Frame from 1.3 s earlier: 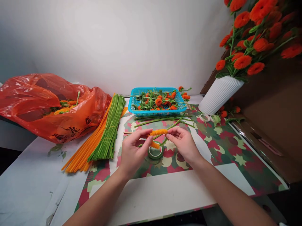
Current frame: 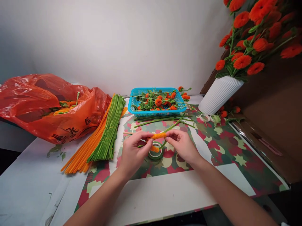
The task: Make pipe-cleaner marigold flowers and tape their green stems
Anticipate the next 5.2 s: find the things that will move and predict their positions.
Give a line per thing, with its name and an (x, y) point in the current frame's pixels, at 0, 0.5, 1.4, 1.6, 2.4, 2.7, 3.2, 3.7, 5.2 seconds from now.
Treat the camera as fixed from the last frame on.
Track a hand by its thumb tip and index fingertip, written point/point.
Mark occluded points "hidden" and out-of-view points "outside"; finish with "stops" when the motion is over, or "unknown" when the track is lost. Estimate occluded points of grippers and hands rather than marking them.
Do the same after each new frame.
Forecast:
orange pipe-cleaner flower with green stem: (158, 136) (156, 134) (152, 134) (153, 134) (152, 135) (154, 138) (154, 138) (158, 140) (153, 160)
left hand: (153, 139)/(155, 137) (152, 138)/(153, 133) (148, 131)/(148, 133) (151, 133)/(150, 133) (148, 132)/(147, 135) (151, 138)/(149, 141) (145, 136)/(144, 141) (147, 135)/(147, 141) (162, 146)/(162, 158)
right hand: (164, 136)/(165, 136) (165, 135)/(164, 135) (164, 136)/(165, 135) (164, 136)/(165, 135) (164, 136)/(163, 140) (165, 136)/(163, 140) (169, 133)/(170, 143) (169, 134)/(171, 142) (162, 141)/(164, 149)

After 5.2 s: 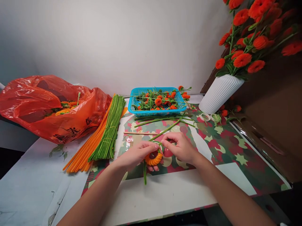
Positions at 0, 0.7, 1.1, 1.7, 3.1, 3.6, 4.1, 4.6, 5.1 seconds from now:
orange pipe-cleaner flower with green stem: (153, 159) (152, 159) (151, 158) (151, 156) (152, 144) (154, 135) (151, 142) (149, 140) (146, 141)
left hand: (162, 145)/(161, 158) (159, 147)/(160, 154) (159, 145)/(158, 150) (158, 145)/(156, 150) (155, 138)/(156, 147) (148, 134)/(146, 146) (139, 129)/(133, 141) (160, 142)/(158, 135) (157, 140)/(155, 147)
right hand: (162, 141)/(164, 149) (161, 141)/(162, 148) (161, 140)/(160, 148) (161, 140)/(161, 147) (169, 133)/(171, 140) (165, 140)/(163, 144) (160, 148)/(171, 154) (157, 145)/(163, 155) (156, 149)/(166, 157)

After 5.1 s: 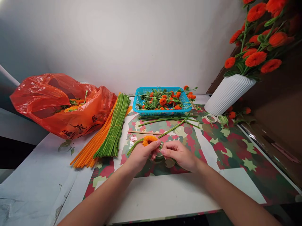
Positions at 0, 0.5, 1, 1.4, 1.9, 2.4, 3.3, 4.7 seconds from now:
orange pipe-cleaner flower with green stem: (150, 140) (146, 137) (153, 141) (157, 142) (157, 138) (157, 140) (157, 142) (159, 136)
left hand: (161, 140)/(158, 147) (157, 135)/(154, 141) (154, 132)/(153, 139) (161, 143)/(159, 139) (160, 141)/(159, 132) (161, 144)/(160, 137) (163, 146)/(161, 140) (120, 125)/(143, 125)
right hand: (160, 149)/(169, 158) (161, 151)/(171, 159) (163, 149)/(170, 156) (163, 147)/(160, 150) (164, 141)/(162, 148) (163, 144)/(166, 153) (163, 145)/(165, 151) (168, 140)/(167, 146)

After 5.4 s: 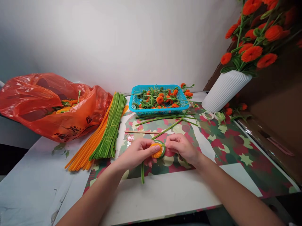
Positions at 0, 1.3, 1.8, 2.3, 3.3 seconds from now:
orange pipe-cleaner flower with green stem: (157, 150) (160, 139) (165, 139) (162, 128) (152, 135)
left hand: (162, 146)/(157, 156) (156, 138)/(160, 141) (156, 146)/(158, 141) (145, 128)/(153, 128) (159, 138)/(156, 138)
right hand: (165, 145)/(172, 151) (171, 135)/(175, 142) (175, 131)/(177, 137) (172, 128)/(172, 134) (161, 141)/(162, 150)

